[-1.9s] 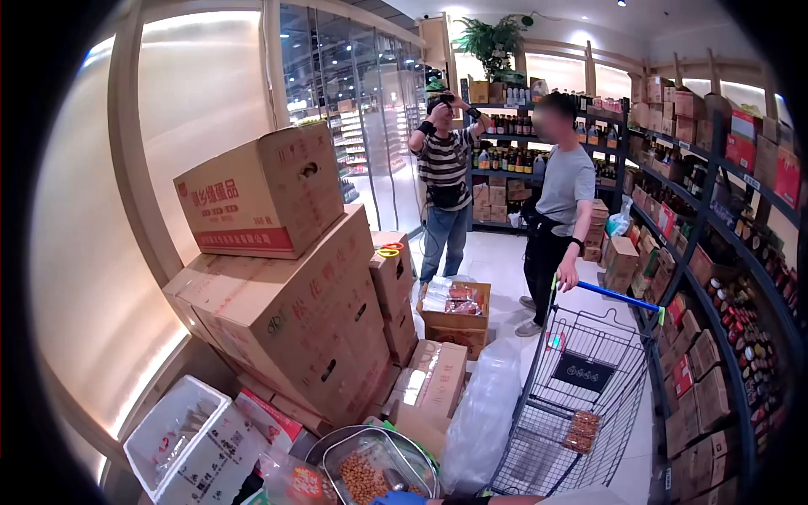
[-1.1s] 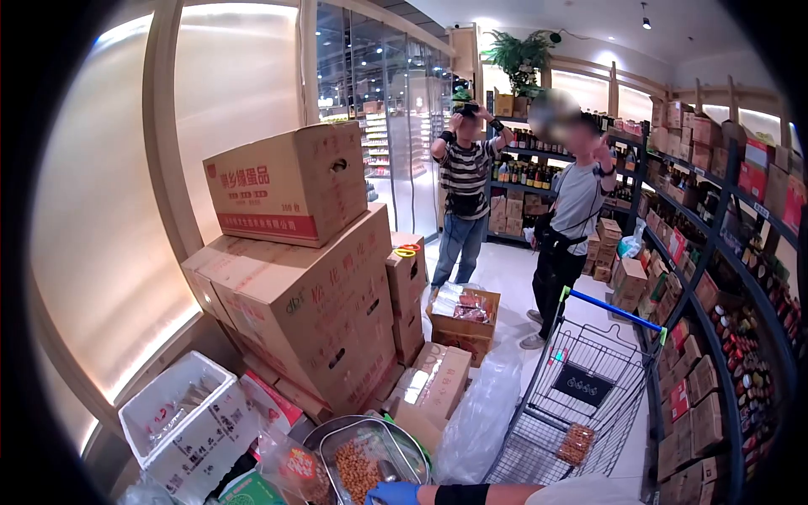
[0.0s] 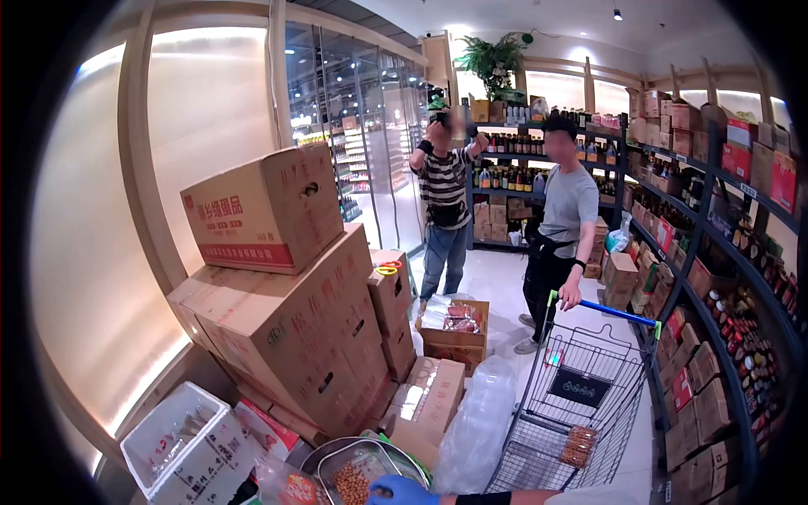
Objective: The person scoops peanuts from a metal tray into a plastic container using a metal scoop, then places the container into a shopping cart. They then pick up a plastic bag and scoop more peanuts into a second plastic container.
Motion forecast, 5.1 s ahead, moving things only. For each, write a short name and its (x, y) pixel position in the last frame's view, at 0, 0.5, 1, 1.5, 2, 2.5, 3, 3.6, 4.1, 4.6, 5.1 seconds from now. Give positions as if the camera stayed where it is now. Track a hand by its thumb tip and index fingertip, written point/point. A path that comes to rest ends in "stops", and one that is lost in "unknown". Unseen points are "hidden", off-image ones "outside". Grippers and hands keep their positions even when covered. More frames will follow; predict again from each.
clear lidded plastic jar full of peanuts: hidden (385, 503) outside (425, 503) (436, 484) (431, 502) (440, 493) (515, 503) (564, 469) stops
left hand: outside/(389, 494) outside/(396, 498) outside/(402, 502) outside/(425, 496) (416, 480)/(415, 463) outside (409, 492)/(410, 476) outside/(506, 487) outside unknown
right hand: (375, 500)/(375, 495) outside/(367, 495) outside (415, 487)/(416, 482) (474, 435)/(452, 444) (469, 475)/(448, 474) (476, 493)/(476, 472) outside/(522, 489) (562, 474)/(567, 467) unknown

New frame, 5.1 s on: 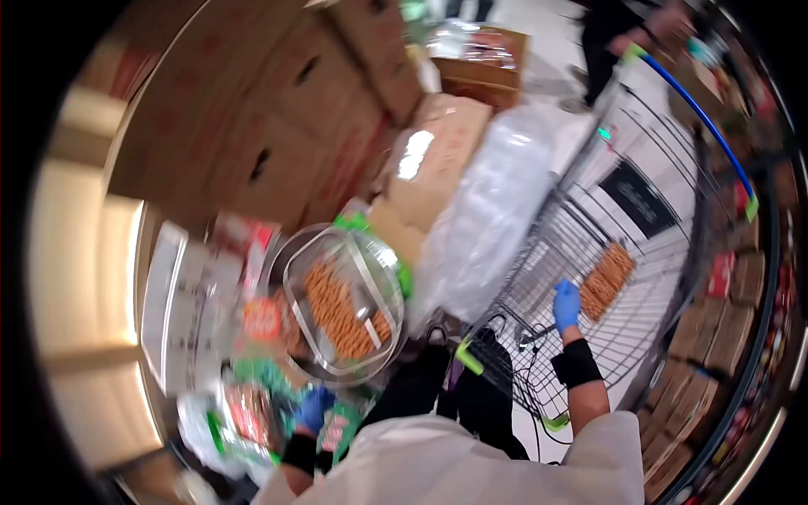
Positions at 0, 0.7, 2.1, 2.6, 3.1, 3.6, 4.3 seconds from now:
metal scoop: (361, 311) (355, 305) (372, 285) (389, 290) (373, 307) (388, 303) (376, 300)
left hand: (325, 388)/(330, 395) (308, 399)/(311, 404) (285, 420)/(291, 422) (259, 333)/(264, 330) (276, 300)/(279, 302) (290, 297)/(292, 298) (287, 295)/(283, 296)
right hand: (560, 277)/(556, 288) (367, 344)/(376, 335) (383, 301)/(392, 307) (403, 315)/(418, 316) (388, 335)/(396, 341) (407, 330)/(415, 338) (393, 322)/(399, 330)

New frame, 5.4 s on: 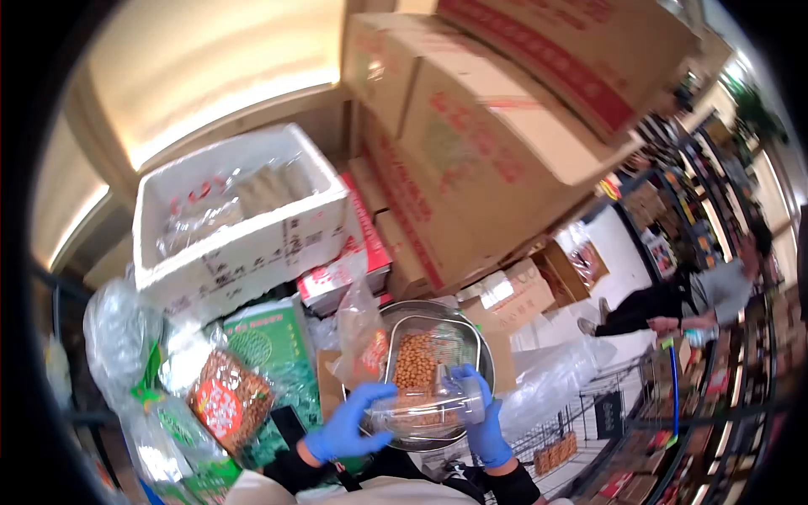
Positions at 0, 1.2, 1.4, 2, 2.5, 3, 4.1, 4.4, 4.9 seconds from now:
clear plastic jar: (420, 408) (495, 483) (500, 483) (431, 448) (359, 467) (363, 448) (367, 465) (369, 455) (368, 423)
metal scoop: (443, 376) hidden hidden (464, 391) (440, 376) (456, 372) (439, 382) (429, 385) (413, 395)
clear round jar lid: (471, 400) (524, 480) (545, 440) hidden hidden hidden hidden hidden hidden
left hand: (387, 432)/(383, 382) (478, 502)/(497, 458) outside/(515, 463) (444, 476)/(438, 433) (384, 485)/(355, 449) (384, 470)/(358, 430) (391, 484)/(361, 448) (387, 475)/(362, 439) (381, 444)/(364, 410)
right hand: (497, 389)/(468, 367) (519, 487)/(519, 451) (547, 447)/(535, 426) (472, 399)/(464, 399) (437, 392)/(449, 389) (458, 389)/(461, 388) (443, 400)/(444, 400) (438, 399)/(435, 401) (428, 403)/(425, 411)

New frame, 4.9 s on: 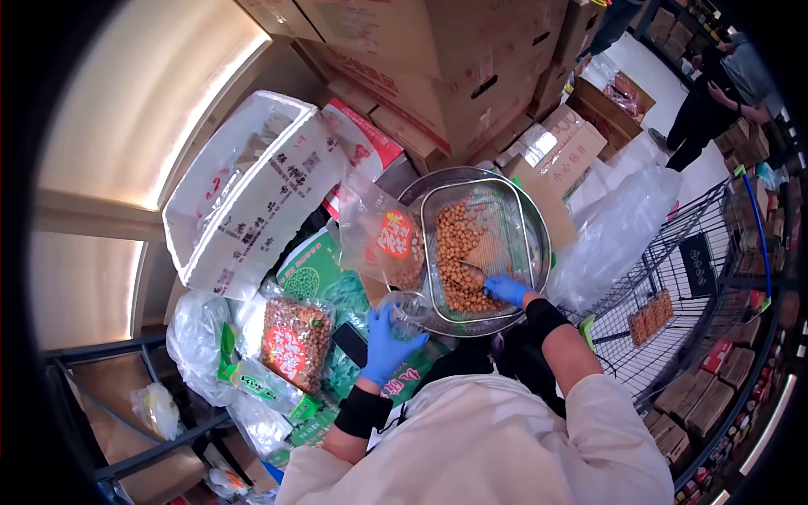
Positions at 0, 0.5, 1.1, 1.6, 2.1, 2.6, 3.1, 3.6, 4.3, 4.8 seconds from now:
clear plastic jar: (404, 314) (452, 282) (466, 284) (437, 287) (422, 300) (419, 303) (414, 305) (411, 307) (420, 302) (448, 289)
metal scoop: (468, 275) (495, 273) (491, 281) (516, 257) (515, 282) (514, 296) (502, 302) (477, 294) (463, 279) (491, 283)
left hand: (424, 335)/(396, 301) (458, 300)/(440, 262) (477, 298)/(460, 258) (450, 305)/(419, 270) (436, 317)/(404, 285) (431, 318)/(401, 287) (428, 320)/(399, 288) (427, 321)/(399, 289) (434, 317)/(406, 286) (454, 301)/(433, 266)
right hand: (483, 280)/(485, 290) (523, 271)/(521, 283) (522, 280)/(533, 276) (530, 277)/(530, 268) (530, 298)/(530, 291) (531, 299)/(536, 299) (515, 302)/(521, 304) (487, 298)/(491, 301) (477, 286)/(477, 288) (520, 292)/(521, 292)

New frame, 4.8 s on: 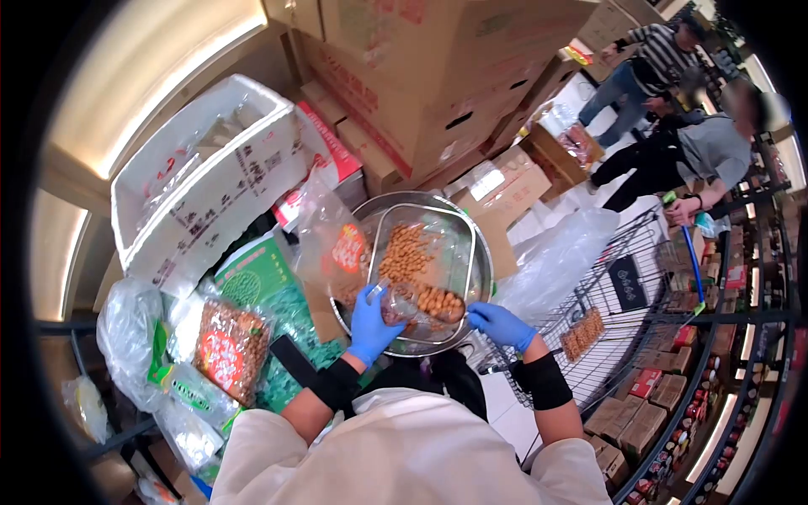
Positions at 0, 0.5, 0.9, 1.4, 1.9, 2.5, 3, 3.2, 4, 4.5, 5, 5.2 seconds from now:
clear plastic jar: (398, 307) (403, 313) (393, 305) (365, 329) (342, 345) (359, 323) (380, 303) (393, 294) (399, 297) (360, 323) (365, 319) (367, 318)
metal scoop: (439, 304) (434, 318) (449, 281) (436, 244) (410, 231) (411, 280) (427, 275) (439, 280) (464, 267) (439, 228) (422, 257) (424, 234)
left hand: (402, 319)/(385, 283) (415, 329)/(405, 291) (400, 324)/(379, 288) (381, 345)/(353, 312) (361, 359)/(333, 327) (375, 338)/(350, 303) (391, 319)/(365, 284) (404, 309)/(380, 276) (412, 314)/(390, 278) (377, 336)/(351, 301) (379, 334)/(356, 297) (379, 333)/(357, 295)
right hand: (468, 314)/(468, 314) (455, 317)/(461, 312) (487, 294)/(485, 284) (451, 264)/(453, 263) (436, 238)/(435, 232) (428, 292)/(428, 295) (454, 294)/(447, 297) (471, 296)/(465, 298) (494, 255)/(493, 260) (462, 244)/(462, 237) (452, 264)/(448, 253) (451, 248)/(448, 238)

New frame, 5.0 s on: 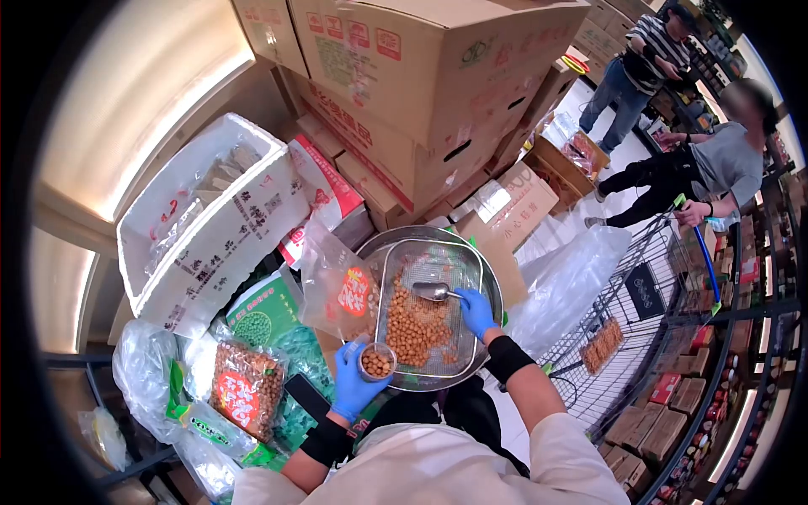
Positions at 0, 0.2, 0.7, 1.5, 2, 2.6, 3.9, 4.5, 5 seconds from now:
clear plastic jar: (375, 361) (377, 360) (368, 357) (366, 349) (365, 351) (365, 353) (406, 336) (389, 339) (347, 374)
metal scoop: (431, 290) (431, 267) (430, 272) (448, 278) (450, 294) (424, 327) (426, 335) (448, 300) (411, 269)
left hand: (390, 374)/(364, 340) (390, 373)/(365, 338) (382, 370)/(357, 339) (381, 362)/(359, 328) (381, 364)/(357, 332) (379, 368)/(356, 336) (411, 345)/(397, 312) (403, 354)/(375, 321) (372, 384)/(342, 357)
right hand: (461, 296)/(456, 285) (459, 280)/(455, 270) (459, 286)/(454, 274) (465, 299)/(467, 289) (459, 323)/(462, 318) (445, 339)/(444, 333) (454, 333)/(454, 327) (479, 299)/(480, 299) (441, 277)/(439, 273)

